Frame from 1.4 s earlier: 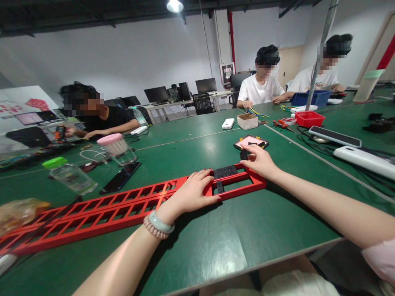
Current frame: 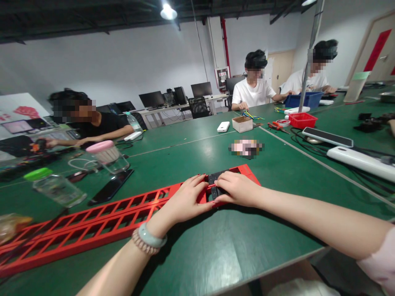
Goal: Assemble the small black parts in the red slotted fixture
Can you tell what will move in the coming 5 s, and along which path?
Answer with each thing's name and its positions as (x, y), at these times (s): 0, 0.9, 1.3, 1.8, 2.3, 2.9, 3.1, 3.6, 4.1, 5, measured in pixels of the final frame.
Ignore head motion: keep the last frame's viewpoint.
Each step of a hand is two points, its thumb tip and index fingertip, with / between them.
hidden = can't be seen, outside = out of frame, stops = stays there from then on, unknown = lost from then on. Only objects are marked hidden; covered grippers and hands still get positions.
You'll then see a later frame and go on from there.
right hand: (215, 203)/(216, 189) (216, 203)/(215, 193) (215, 201)/(215, 193) (214, 201)/(215, 193) (215, 199)/(215, 192) (215, 200)/(215, 193) (215, 201)/(215, 192) (215, 202)/(217, 197) stops

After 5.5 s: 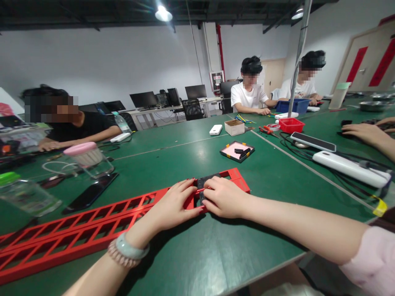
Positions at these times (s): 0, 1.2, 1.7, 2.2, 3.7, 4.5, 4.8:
right hand: (204, 202)/(207, 199) (238, 154)/(237, 151) (236, 157)/(237, 155) (235, 157)/(236, 155) (242, 155)/(241, 155) (241, 160)/(238, 159) (238, 162)/(236, 163)

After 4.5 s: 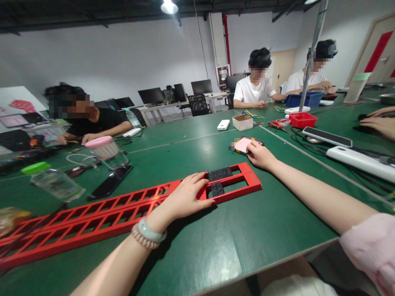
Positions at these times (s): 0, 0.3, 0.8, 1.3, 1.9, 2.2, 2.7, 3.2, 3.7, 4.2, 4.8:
small black rectangular part: (249, 150) (248, 151) (247, 153) (246, 152) (241, 157) (237, 162) (230, 173) (226, 180) (225, 183) stops
right hand: (249, 154)/(246, 153) (246, 156)/(244, 157) (244, 158)/(242, 153) (244, 157)/(245, 146) (239, 163)/(241, 154) (234, 170)/(236, 158) (229, 183)/(228, 170) (226, 193)/(224, 178) (225, 194)/(222, 181) (225, 194)/(221, 183) (224, 196)/(222, 185)

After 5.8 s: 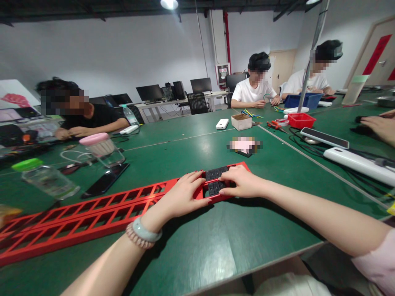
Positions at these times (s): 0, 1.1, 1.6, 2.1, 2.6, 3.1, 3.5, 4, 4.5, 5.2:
small black rectangular part: hidden hidden hidden (253, 147) (254, 146) (254, 144) (257, 142) (255, 145) (246, 149) (233, 166)
right hand: (220, 194)/(223, 187) (220, 206)/(221, 191) (223, 180)/(221, 176) (248, 149)/(252, 146) (248, 150)/(251, 149) (254, 141)/(255, 143) (265, 137)/(265, 140) (259, 142)/(259, 141) (247, 143)/(245, 144) (232, 173)/(229, 161)

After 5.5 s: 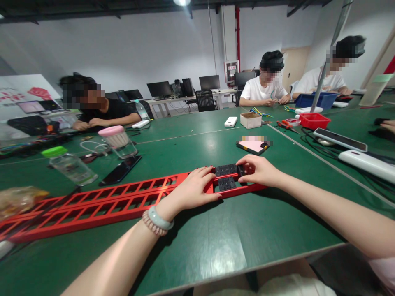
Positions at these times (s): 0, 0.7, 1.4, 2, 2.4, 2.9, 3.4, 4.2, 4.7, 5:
small black rectangular part: (240, 170) (239, 173) (238, 177) stops
right hand: (240, 182)/(237, 169) (239, 184)/(234, 171) (238, 187)/(232, 173) (237, 189)/(233, 174) stops

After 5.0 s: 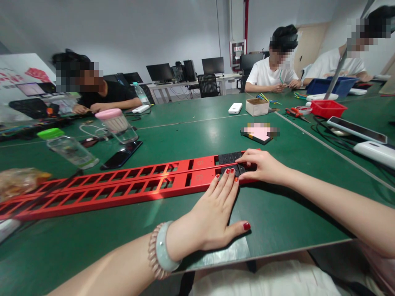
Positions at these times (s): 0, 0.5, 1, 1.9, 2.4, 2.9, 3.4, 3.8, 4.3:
right hand: (239, 180)/(235, 165) (241, 177)/(236, 165) (240, 178)/(236, 165) (240, 178)/(239, 170) (240, 178)/(238, 174) (241, 178)/(240, 173) (246, 187)/(238, 175) (252, 180)/(236, 158) (264, 138)/(258, 130)

